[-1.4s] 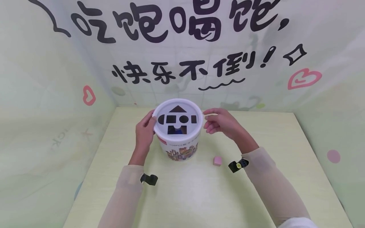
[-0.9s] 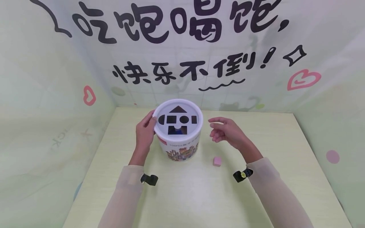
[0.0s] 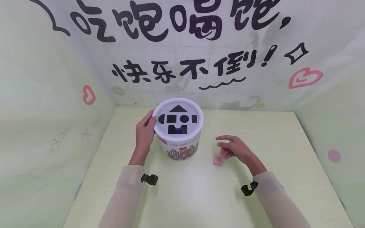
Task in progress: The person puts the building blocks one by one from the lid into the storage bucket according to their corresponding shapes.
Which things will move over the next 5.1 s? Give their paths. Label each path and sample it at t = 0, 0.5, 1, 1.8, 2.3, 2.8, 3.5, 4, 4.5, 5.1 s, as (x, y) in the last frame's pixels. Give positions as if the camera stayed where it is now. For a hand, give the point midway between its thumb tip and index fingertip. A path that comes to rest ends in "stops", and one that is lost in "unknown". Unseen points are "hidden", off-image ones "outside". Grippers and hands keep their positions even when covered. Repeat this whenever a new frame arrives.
pink cube block: (218, 161) (218, 161) (218, 160) (217, 160) (220, 148) (220, 135) (213, 116) (194, 110) (175, 112) (170, 116)
right hand: (211, 142) (213, 153) (212, 158) (210, 159) (213, 149) (213, 134) (205, 115) (187, 111) (168, 113) (162, 116)

